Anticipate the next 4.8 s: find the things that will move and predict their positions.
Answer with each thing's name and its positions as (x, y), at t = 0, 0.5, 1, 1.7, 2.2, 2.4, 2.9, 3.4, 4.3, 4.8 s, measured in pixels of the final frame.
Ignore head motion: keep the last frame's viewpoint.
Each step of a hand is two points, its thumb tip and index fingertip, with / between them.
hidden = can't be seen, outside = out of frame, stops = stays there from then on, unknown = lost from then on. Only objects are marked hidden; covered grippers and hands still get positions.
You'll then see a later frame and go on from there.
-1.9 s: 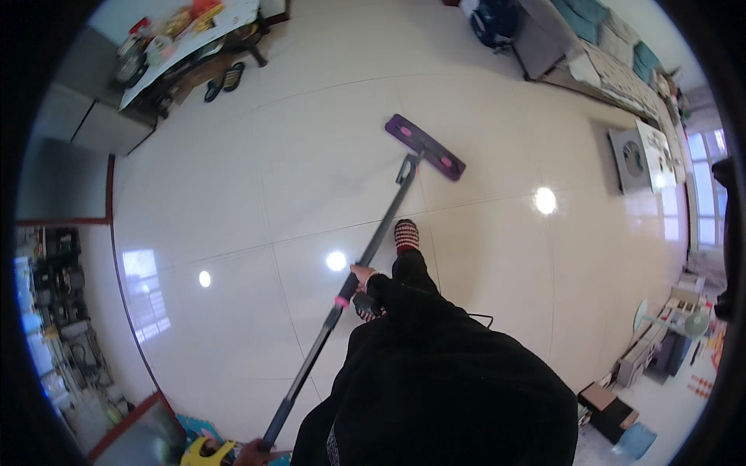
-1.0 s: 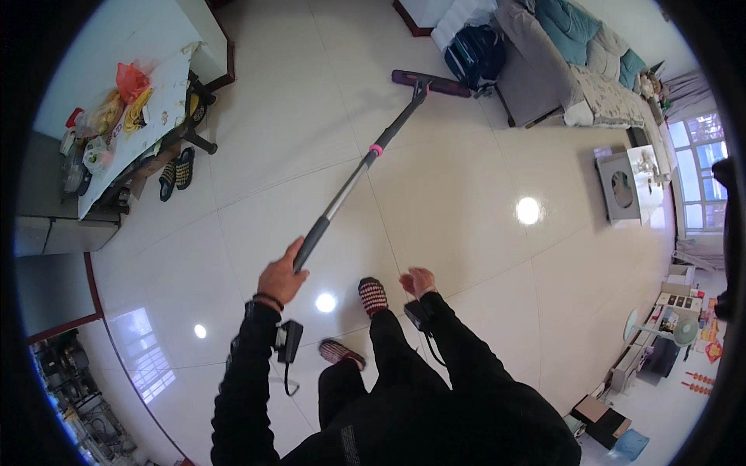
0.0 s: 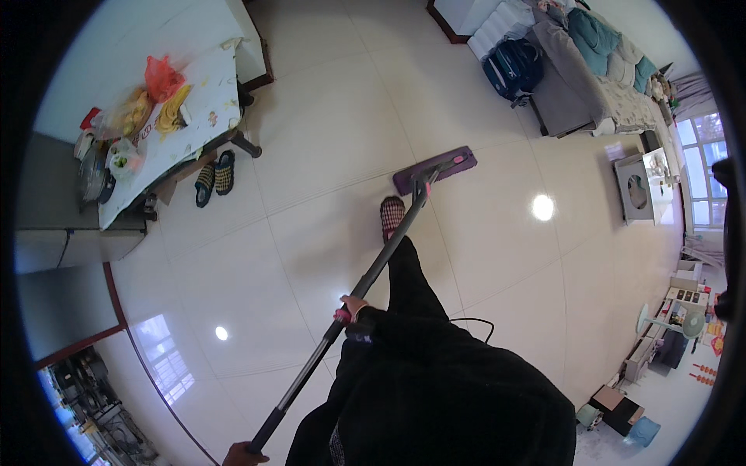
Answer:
purple flat mop with gray handle: (344, 312) (418, 72) (399, 58) (295, 113) outside outside (248, 58) (309, 5) outside (295, 3)
left hand: (267, 458)/(261, 456) (319, 141)/(305, 133) (291, 112)/(285, 107) (174, 232)/(168, 225) outside outside (118, 111)/(117, 115) (227, 29)/(223, 26) outside (215, 7)/(209, 11)
right hand: (343, 296)/(342, 301) (411, 91)/(406, 95) (395, 82)/(391, 86) (281, 126)/(282, 130) (355, 6)/(352, 10) (353, 6)/(351, 11) (233, 66)/(232, 72) (298, 14)/(300, 18) outside (284, 9)/(287, 12)

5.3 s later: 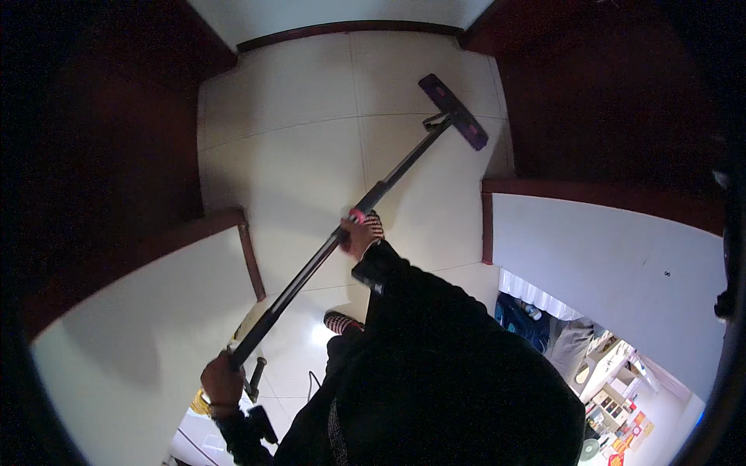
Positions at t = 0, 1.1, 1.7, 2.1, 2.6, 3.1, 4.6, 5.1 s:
purple flat mop with gray handle: (358, 214) (409, 199) (324, 269) (371, 133) (347, 156) (310, 347) (278, 332) (269, 327)
left hand: (233, 372)/(230, 366) (249, 327)/(249, 321) (291, 429)/(286, 430) (327, 324)/(312, 321) (313, 351)/(296, 342) outside/(340, 465) (346, 453)/(340, 454) (327, 455)/(320, 453)
right hand: (342, 220)/(343, 227) (398, 194)/(392, 198) (309, 282)/(315, 280) (361, 149)/(365, 157) (338, 165)/(340, 166) (303, 357)/(308, 354) (280, 334)/(288, 336) (271, 334)/(280, 338)

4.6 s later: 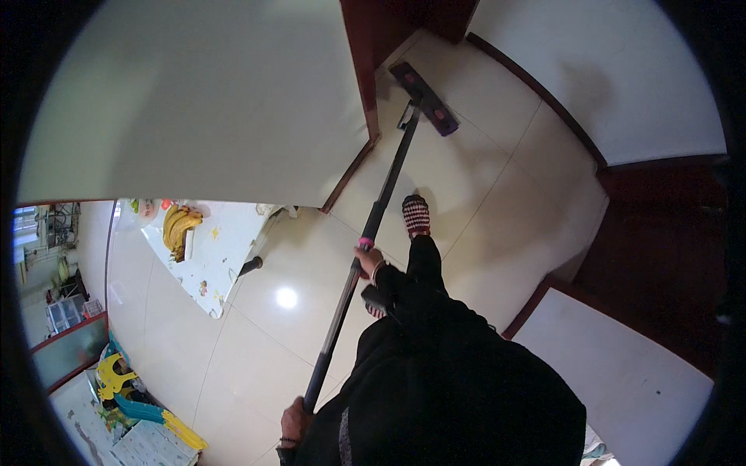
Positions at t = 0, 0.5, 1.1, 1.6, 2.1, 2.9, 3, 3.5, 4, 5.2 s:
purple flat mop with gray handle: (367, 241) (359, 231) (402, 104) (353, 257) (337, 345) (330, 319) (308, 348) (249, 393) (408, 301) (239, 405)
left hand: (314, 411)/(305, 407) (291, 399)/(284, 392) (318, 245)/(310, 234) (308, 412)/(299, 406) (289, 460)/(286, 455) (274, 429)/(270, 422) (256, 445)/(252, 439) (200, 459)/(196, 455) (299, 365)/(294, 353) (188, 444)/(185, 438)
right hand: (355, 247)/(359, 255) (348, 239)/(352, 250) (394, 118)/(394, 124) (346, 250)/(351, 254) (325, 350)/(333, 356) (335, 299)/(339, 301) (309, 333)/(313, 334) (238, 398)/(241, 399) (385, 355)/(383, 349) (250, 383)/(249, 386)

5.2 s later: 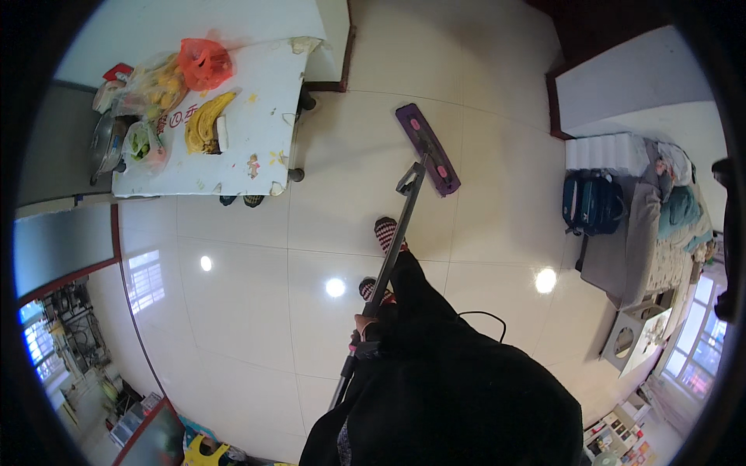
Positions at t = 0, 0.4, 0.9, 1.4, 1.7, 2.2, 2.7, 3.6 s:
purple flat mop with gray handle: (356, 345) (372, 189) (364, 174) (344, 365) (352, 359) (345, 301) (335, 380) (414, 257)
left hand: (312, 456)/(303, 449) (335, 376)/(325, 372) (332, 349)/(321, 343) outside outside (349, 448)/(340, 443) outside (363, 395)/(356, 390)
right hand: (353, 312)/(354, 319) (367, 185)/(370, 190) (362, 175)/(362, 186) (338, 367)/(340, 372) (342, 366)/(346, 368) (343, 283)/(345, 289) (329, 363)/(332, 365) (393, 268)/(391, 277)

